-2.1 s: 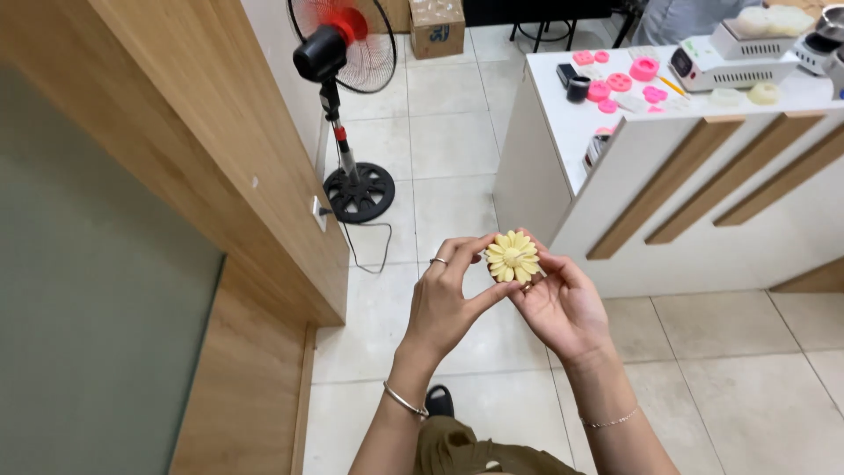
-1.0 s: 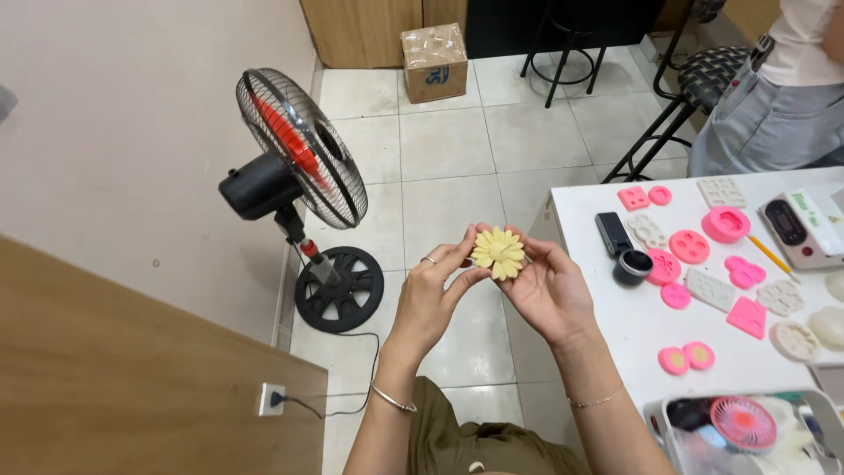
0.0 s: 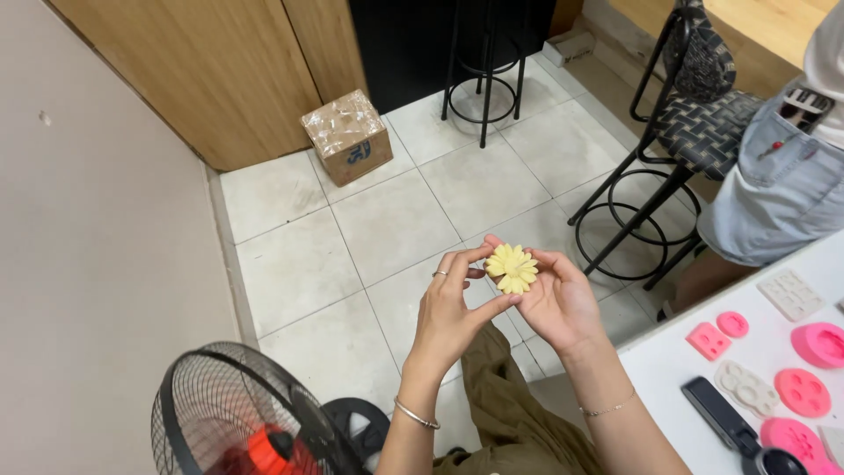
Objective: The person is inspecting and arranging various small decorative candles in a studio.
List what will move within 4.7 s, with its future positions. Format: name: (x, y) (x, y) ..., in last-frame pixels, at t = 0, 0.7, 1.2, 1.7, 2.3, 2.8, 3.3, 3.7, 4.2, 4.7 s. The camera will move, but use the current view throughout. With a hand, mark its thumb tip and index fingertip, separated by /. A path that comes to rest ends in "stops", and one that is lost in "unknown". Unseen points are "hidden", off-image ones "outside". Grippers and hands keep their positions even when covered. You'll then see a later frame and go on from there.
pale yellow daisy candle: (512, 268) (656, 54) outside outside outside outside outside outside outside outside
left hand: (520, 300)/(490, 252) (640, 85)/(632, 42) outside outside outside outside outside outside outside outside
right hand: (538, 251)/(506, 242) (672, 65)/(643, 54) outside outside outside outside outside outside outside outside

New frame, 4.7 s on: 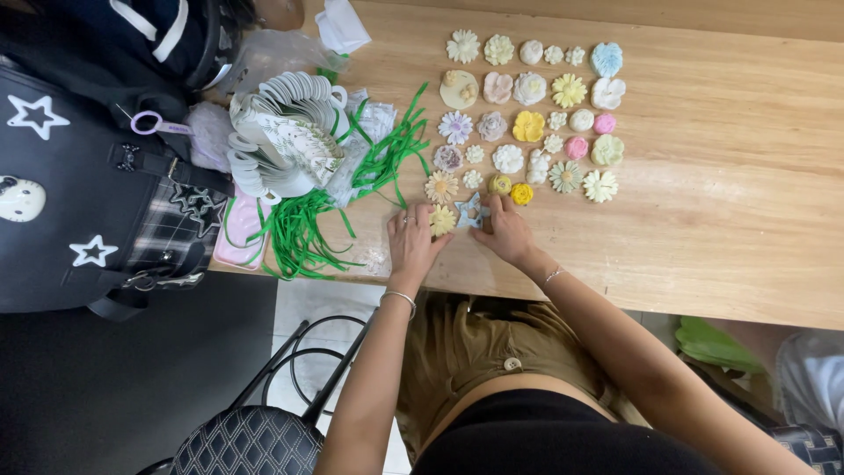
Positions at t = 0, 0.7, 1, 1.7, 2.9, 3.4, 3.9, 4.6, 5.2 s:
pale yellow daisy candle: (440, 219) (411, 248) (411, 248) (411, 248) hidden hidden hidden hidden hidden
blue star candle: (471, 211) (448, 247) (448, 247) (448, 247) hidden hidden hidden hidden hidden
left hand: (452, 236)/(430, 208) (417, 280)/(399, 251) (407, 278)/(394, 263) (218, 413)/(210, 402) outside outside outside outside unknown
right hand: (472, 231)/(486, 201) (481, 264)/(484, 246) (469, 284)/(467, 269) (274, 334)/(261, 330) outside outside outside outside unknown

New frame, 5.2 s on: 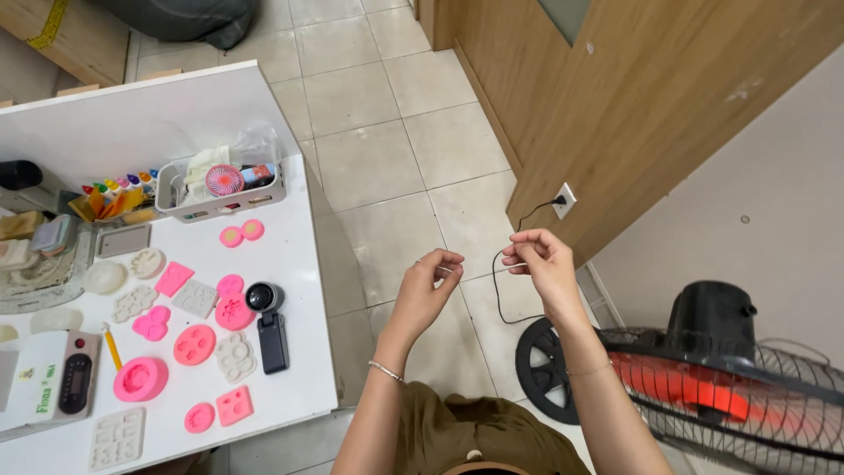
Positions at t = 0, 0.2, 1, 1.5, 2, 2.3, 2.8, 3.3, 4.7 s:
left hand: (460, 269)/(459, 263) (458, 213)/(456, 210) (403, 10)/(403, 11) outside outside outside outside outside outside
right hand: (522, 242)/(514, 238) (511, 196)/(504, 193) (454, 11)/(450, 12) outside outside outside outside outside outside

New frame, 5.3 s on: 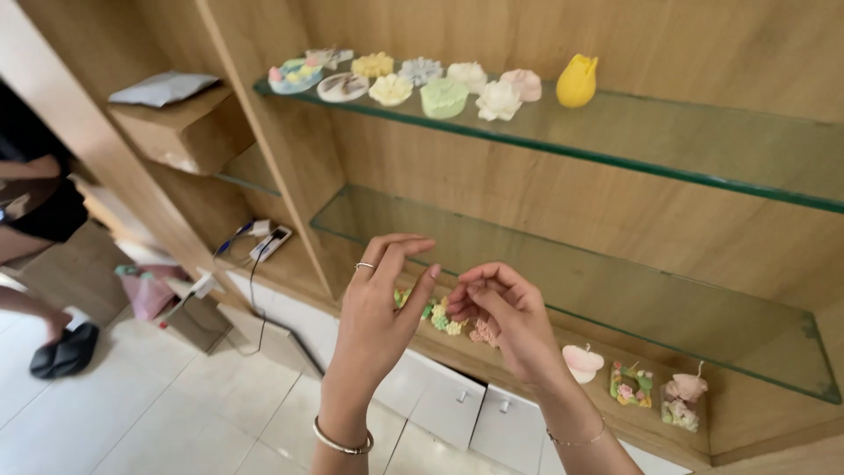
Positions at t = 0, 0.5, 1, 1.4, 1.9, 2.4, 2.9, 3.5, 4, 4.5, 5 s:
white rose candle: (497, 100) (497, 100) (426, 214) (378, 214) outside outside hidden hidden hidden hidden hidden
left hand: (433, 271)/(427, 244) (461, 197)/(458, 147) (424, 236)/(424, 176) (373, 235)/(367, 167) outside outside unknown
right hand: (475, 285)/(464, 280) (480, 286)/(461, 248) (455, 299)/(433, 254) (411, 326)/(407, 268) outside outside unknown

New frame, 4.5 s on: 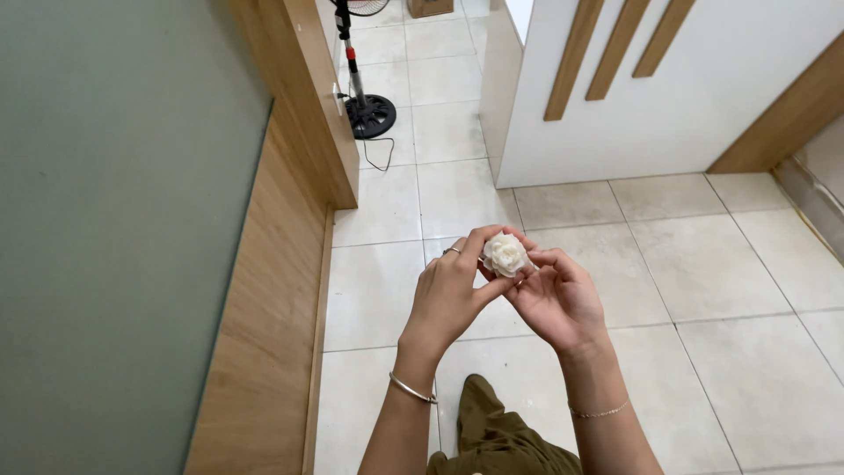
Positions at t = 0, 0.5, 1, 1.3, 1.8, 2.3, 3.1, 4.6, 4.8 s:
white rose candle: (504, 255) (473, 106) (439, 7) outside outside outside outside outside outside
left hand: (520, 277)/(499, 230) (479, 120)/(470, 72) (440, 16)/outside outside outside outside outside outside outside
right hand: (535, 252)/(505, 233) (495, 95)/(475, 89) outside outside outside outside outside outside outside

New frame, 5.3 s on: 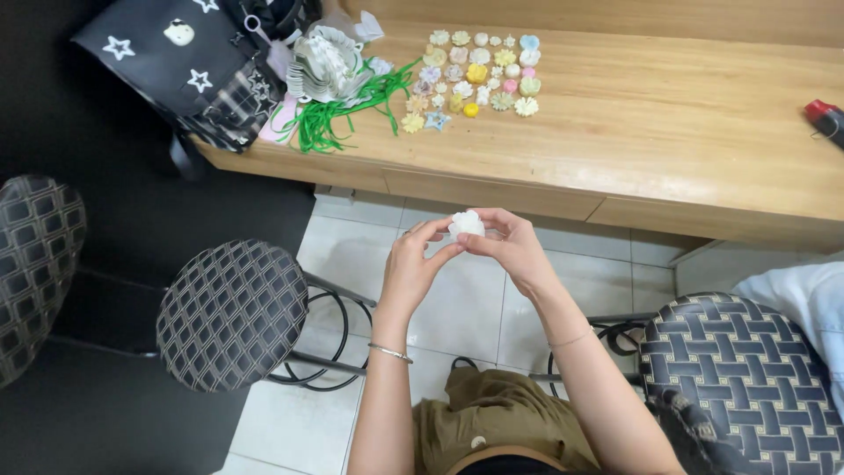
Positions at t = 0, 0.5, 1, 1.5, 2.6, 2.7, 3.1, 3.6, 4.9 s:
white rose candle: (466, 226) (460, 200) (467, 175) (459, 182) (436, 178) (436, 178) (436, 178) (436, 178) hidden
left hand: (463, 247)/(453, 220) (435, 152)/(428, 135) (417, 130)/(412, 111) (428, 131)/(422, 120) (425, 100)/(420, 92) (423, 90)/(419, 83) (396, 76)/(390, 72) (265, 122)/(258, 119) outside
right hand: (467, 239)/(468, 215) (435, 152)/(445, 141) (437, 112)/(448, 104) (443, 126)/(452, 114) (461, 101)/(466, 91) (463, 96)/(466, 90) (413, 90)/(409, 85) (295, 120)/(287, 115) outside

